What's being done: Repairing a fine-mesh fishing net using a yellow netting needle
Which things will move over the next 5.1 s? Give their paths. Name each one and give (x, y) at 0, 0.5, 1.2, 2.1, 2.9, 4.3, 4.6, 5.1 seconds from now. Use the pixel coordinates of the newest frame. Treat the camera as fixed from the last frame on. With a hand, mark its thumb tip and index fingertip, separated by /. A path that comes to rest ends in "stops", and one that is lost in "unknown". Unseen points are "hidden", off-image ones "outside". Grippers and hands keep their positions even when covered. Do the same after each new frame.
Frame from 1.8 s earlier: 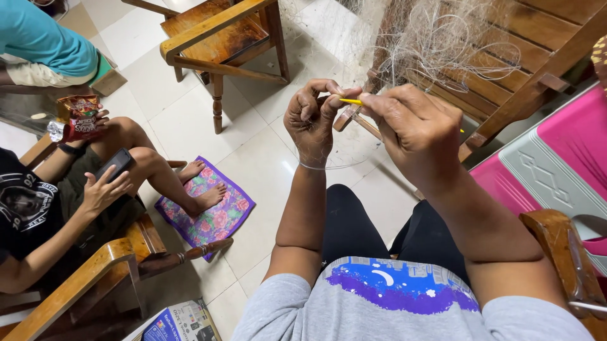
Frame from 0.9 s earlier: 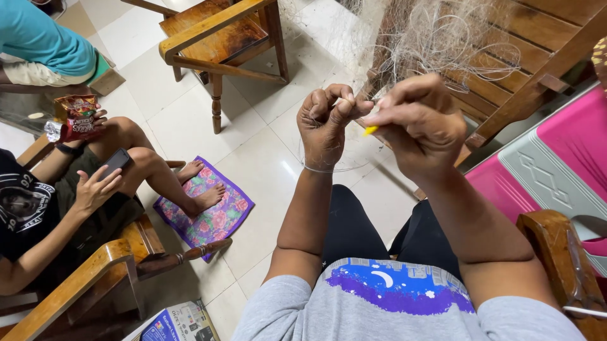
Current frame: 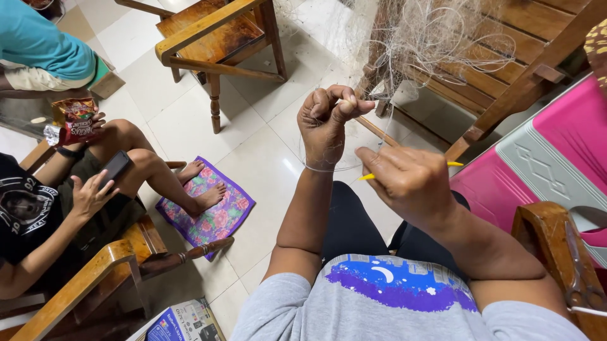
yellow netting needle: (410, 170) (409, 177) (391, 188) (414, 105) (383, 102) (284, 210) (385, 98) (415, 35)
left hand: (349, 101)/(325, 117) (337, 103)/(321, 117) (303, 131)/(308, 122) (346, 131)/(328, 122) (334, 117)/(343, 123) (350, 102)/(327, 114) (346, 86)/(324, 111) (344, 84)/(328, 110)
right hand: (359, 166)/(355, 155) (358, 171)/(356, 162) (365, 173)/(355, 169) (381, 97)/(378, 92) (356, 109)/(349, 97) (252, 263)/(254, 260) (337, 157)/(332, 146) (382, 64)/(369, 59)

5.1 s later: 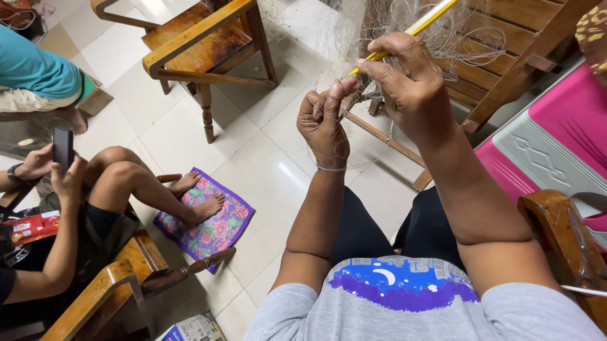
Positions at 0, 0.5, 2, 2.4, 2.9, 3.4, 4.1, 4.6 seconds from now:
yellow netting needle: (406, 35) (390, 46) (384, 104) (486, 144) (450, 146) (378, 111) (366, 105) (368, 97)
fine-mesh fishing net: (413, 28) (418, 33) (417, 42) (415, 37) (413, 42) (414, 48) (409, 46) (402, 50)
left hand: (337, 88)/(322, 115) (343, 89)/(324, 108) (348, 93)/(328, 110) (342, 100)/(325, 109) (294, 124)/(337, 111) (299, 122)/(356, 126) (362, 105)/(372, 119) (359, 110)/(378, 102)
right hand: (374, 67)/(361, 62) (352, 87)/(342, 82) (372, 103)/(372, 108) (469, 134)/(433, 122) (434, 152)/(423, 123) (388, 112)/(387, 112) (371, 107)/(370, 97) (367, 92)/(370, 94)

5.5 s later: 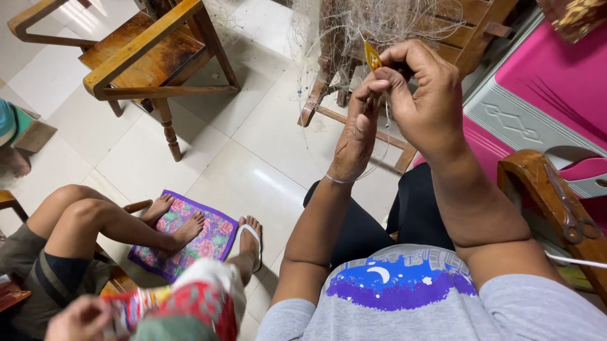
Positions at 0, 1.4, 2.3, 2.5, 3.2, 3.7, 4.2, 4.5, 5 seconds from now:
yellow netting needle: (375, 63) (389, 97) (389, 135) (372, 160) (365, 152) (409, 89) (373, 13) (365, 16) (370, 7)
fine-mesh fishing net: (370, 25) (380, 30) (372, 24) (373, 24) (370, 20) (370, 13) (349, 7) (345, 6) (353, 4)
left hand: (360, 118)/(384, 86) (274, 148)/(379, 92) (312, 107)/(322, 111) (321, 103)/(325, 107) (344, 92)/(333, 101) (333, 74)/(316, 88) (335, 77)/(313, 94) (339, 76)/(315, 94) (341, 76)/(317, 90)
right hand: (383, 65)/(382, 68) (387, 95)/(394, 91) (390, 128)/(387, 120) (365, 139)/(355, 126) (357, 152)/(345, 146) (405, 86)/(389, 64) (353, 23)/(356, 44) (359, 20)/(359, 42) (358, 74)/(345, 68)

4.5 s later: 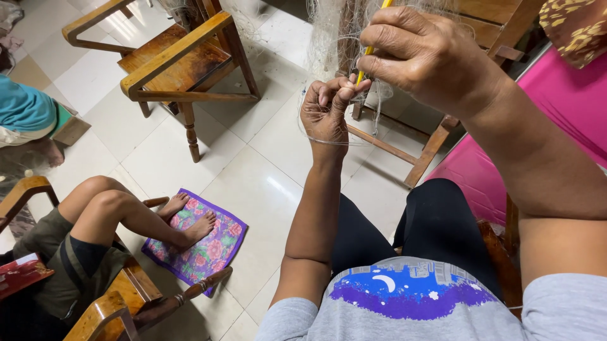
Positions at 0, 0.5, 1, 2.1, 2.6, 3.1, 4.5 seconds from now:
yellow netting needle: (375, 36) (379, 29) (393, 49) (360, 83) (358, 113) (398, 185) (416, 140)
fine-mesh fishing net: (358, 27) (366, 25) (374, 34) (391, 37) (394, 36) (393, 36) (391, 45)
left hand: (350, 89)/(327, 105) (352, 90)/(329, 101) (360, 85)/(338, 94) (353, 86)/(334, 103) (349, 84)/(330, 105) (344, 82)/(327, 102) (350, 94)/(331, 114)
right hand: (369, 39)/(368, 59) (365, 88)/(354, 82) (371, 85)/(363, 95) (386, 111)/(403, 105) (361, 163)/(359, 160) (391, 215)/(380, 209) (394, 127)/(386, 123)

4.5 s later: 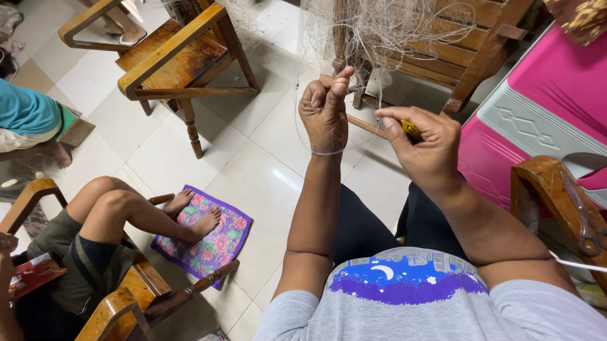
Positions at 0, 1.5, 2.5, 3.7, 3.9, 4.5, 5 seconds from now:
yellow netting needle: (409, 129) (402, 93) (384, 72) (381, 106) (372, 102) (380, 103) (362, 189)
left hand: (342, 84)/(324, 105) (327, 106)/(336, 108) (317, 114)/(326, 112) (366, 115)/(345, 116) (374, 110)/(353, 119) (305, 116)/(345, 123) (348, 116)/(343, 117)
right hand: (386, 116)/(377, 112) (376, 84)/(366, 72) (356, 71)/(362, 81) (379, 114)/(378, 96) (368, 105)/(373, 96) (375, 100)/(379, 97) (356, 186)/(351, 179)

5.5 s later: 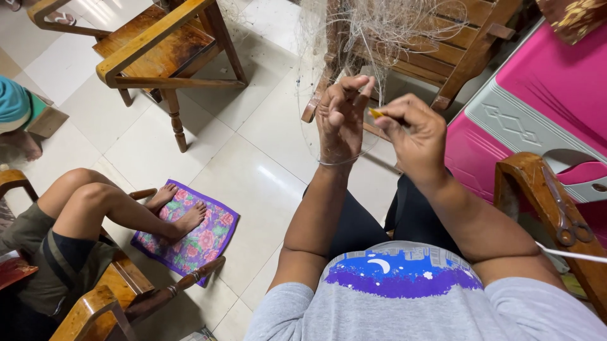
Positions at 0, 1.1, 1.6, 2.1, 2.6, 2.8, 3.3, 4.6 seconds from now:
yellow netting needle: (378, 114) (370, 100) (476, 133) (418, 119) (398, 128) (389, 80) (422, 36) (395, 132)
fine-mesh fishing net: (376, 27) (378, 24) (375, 26) (378, 29) (378, 25) (383, 16) (393, 10) (386, 21)
left hand: (336, 115)/(339, 112) (311, 107)/(347, 121) (358, 103)/(348, 108) (357, 105)/(345, 114) (363, 90)/(341, 118) (347, 79)/(332, 109) (354, 80)/(343, 109) (341, 90)/(335, 109)
right hand: (374, 117)/(373, 117) (363, 100)/(368, 89) (476, 131)/(502, 124) (407, 117)/(401, 113) (385, 125)/(375, 113) (405, 75)/(375, 57) (398, 51)/(378, 51) (371, 126)/(369, 116)

